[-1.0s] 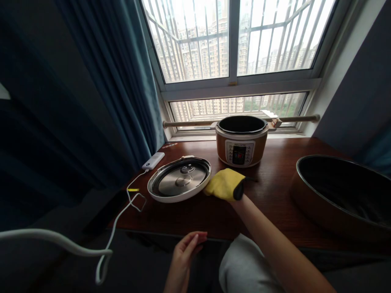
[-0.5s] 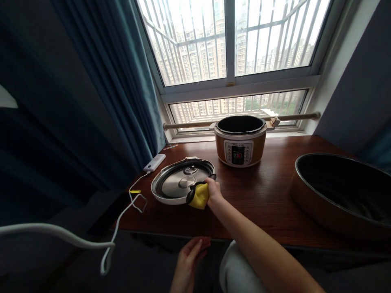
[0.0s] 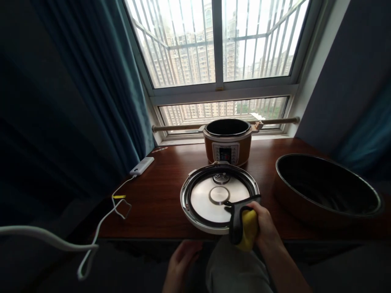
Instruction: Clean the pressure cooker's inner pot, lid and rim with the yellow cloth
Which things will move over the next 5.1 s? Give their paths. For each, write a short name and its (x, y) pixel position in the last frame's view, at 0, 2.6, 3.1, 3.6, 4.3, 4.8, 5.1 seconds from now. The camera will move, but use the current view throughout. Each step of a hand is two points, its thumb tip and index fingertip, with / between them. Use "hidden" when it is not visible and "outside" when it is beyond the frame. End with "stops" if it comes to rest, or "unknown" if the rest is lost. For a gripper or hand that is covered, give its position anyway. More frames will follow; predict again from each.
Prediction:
yellow cloth with dark backing: hidden hidden hidden (211, 211) (231, 214) (251, 180) (224, 158)
left hand: (195, 243)/(195, 241) (276, 256)/(275, 266) unknown

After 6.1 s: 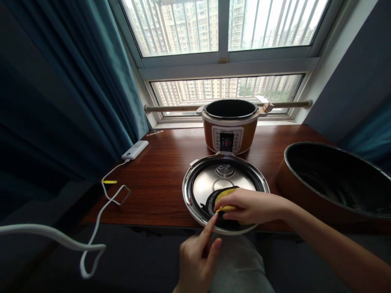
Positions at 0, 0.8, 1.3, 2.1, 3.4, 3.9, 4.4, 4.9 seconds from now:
yellow cloth with dark backing: (222, 202) (239, 197) (217, 210) (211, 152) (218, 173) (218, 162) (201, 172) (195, 202)
round pressure cooker lid: (225, 192) (228, 189) (231, 190) stops
left hand: (218, 240)/(215, 216) (252, 214)/(256, 200) (211, 231)/(219, 233) (202, 146)/(207, 142) (219, 166)/(223, 171) (219, 161)/(224, 158) (196, 168)/(198, 165) (189, 198)/(192, 201)
right hand: (225, 218)/(218, 218) (246, 245)/(234, 235) (247, 245)/(232, 236) (245, 242)/(234, 234) (244, 241)/(234, 233) (248, 243)/(233, 232) (254, 243)/(238, 233) (250, 245)/(235, 237)

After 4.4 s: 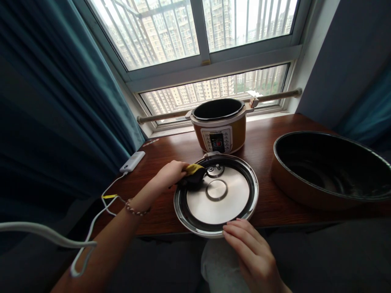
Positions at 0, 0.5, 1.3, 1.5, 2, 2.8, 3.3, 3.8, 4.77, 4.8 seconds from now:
yellow cloth with dark backing: (193, 176) (185, 207) (189, 212) (184, 191) (189, 195) (201, 216) (200, 180) (225, 202) (223, 199) (226, 194)
left hand: (187, 172)/(191, 170) (179, 205)/(183, 207) (182, 208)/(182, 209) (176, 185)/(176, 182) (181, 187)/(185, 186) (197, 210)/(198, 213) (205, 170)/(200, 171) (219, 209)/(231, 190) (210, 254)/(220, 245) (211, 256)/(221, 246)
right hand: (238, 243)/(223, 235) (234, 245)/(220, 239) (229, 250)/(216, 245) (229, 251)/(216, 244) (234, 244)/(220, 239) (231, 252)/(218, 246) (228, 250)/(214, 242) (221, 249)/(211, 237) (234, 197)/(224, 201) (236, 192)/(228, 196)

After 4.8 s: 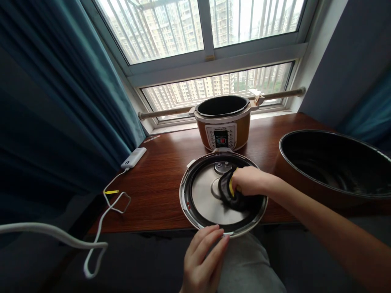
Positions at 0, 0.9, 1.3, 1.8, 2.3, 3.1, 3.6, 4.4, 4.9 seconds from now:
yellow cloth with dark backing: (232, 190) (261, 188) (263, 193) (279, 151) (264, 182) (245, 184) (220, 138) (158, 181) (164, 222)
round pressure cooker lid: (223, 191) (223, 192) (222, 192) (221, 192) (221, 191) (219, 189) (218, 161) (193, 197) (191, 203)
left hand: (220, 250)/(230, 240) (219, 251)/(232, 238) (219, 252)/(230, 239) (215, 251)/(227, 238) (216, 250)/(227, 238) (212, 249)/(217, 235) (248, 241)/(231, 206) (166, 238)/(180, 218) (160, 237)/(167, 230)
right hand: (242, 188)/(234, 193) (278, 181)/(281, 162) (279, 172)/(270, 174) (296, 125)/(306, 104) (253, 187)/(252, 192) (252, 181)/(251, 180) (221, 134)/(226, 133) (148, 202)/(149, 181) (163, 251)/(162, 232)

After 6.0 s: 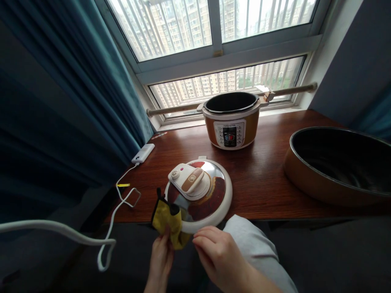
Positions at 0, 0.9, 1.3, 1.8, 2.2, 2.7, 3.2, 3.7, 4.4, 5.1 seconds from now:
yellow cloth with dark backing: (169, 221) (216, 215) (160, 206) (187, 160) (196, 157) (208, 162) (197, 163) (211, 163) (221, 178) (218, 187)
left hand: (172, 226)/(174, 222) (214, 245)/(219, 227) (163, 216)/(164, 212) (182, 165)/(184, 162) (192, 163)/(195, 162) (190, 183)/(184, 175) (193, 189)/(185, 184) (192, 188)/(185, 186) stops
right hand: (199, 245)/(190, 247) (215, 240)/(208, 239) (217, 234)/(211, 234) (215, 235)/(209, 237) (215, 210)/(210, 211) (198, 160)/(199, 160) (190, 161)/(193, 160) (207, 160)/(209, 162) (217, 174)/(219, 175) (216, 184)/(216, 183)

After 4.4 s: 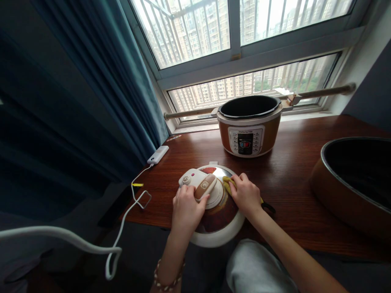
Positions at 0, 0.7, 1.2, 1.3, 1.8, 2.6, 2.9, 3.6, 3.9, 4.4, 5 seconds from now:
yellow cloth with dark backing: (235, 190) (231, 200) (227, 203) (219, 221) (220, 244) (234, 203) (218, 223) (222, 170) (238, 176) (207, 232) (198, 226)
left hand: (205, 195)/(197, 193) (205, 197)/(197, 195) (205, 195)/(198, 194) (205, 196)/(198, 195) (206, 195)/(199, 195) (207, 196)/(199, 193) (206, 196)/(199, 194) (207, 195)/(199, 192) (208, 195)/(198, 194) (203, 201)/(194, 189) (207, 240)/(199, 223)
right hand: (231, 185)/(233, 186) (229, 196)/(228, 194) (226, 202)/(225, 202) (213, 220)/(212, 221) (197, 241)/(193, 243) (235, 200)/(232, 198) (208, 224)/(207, 225) (217, 166)/(219, 167) (238, 171)/(238, 172) (213, 230)/(209, 224) (230, 228)/(218, 213)

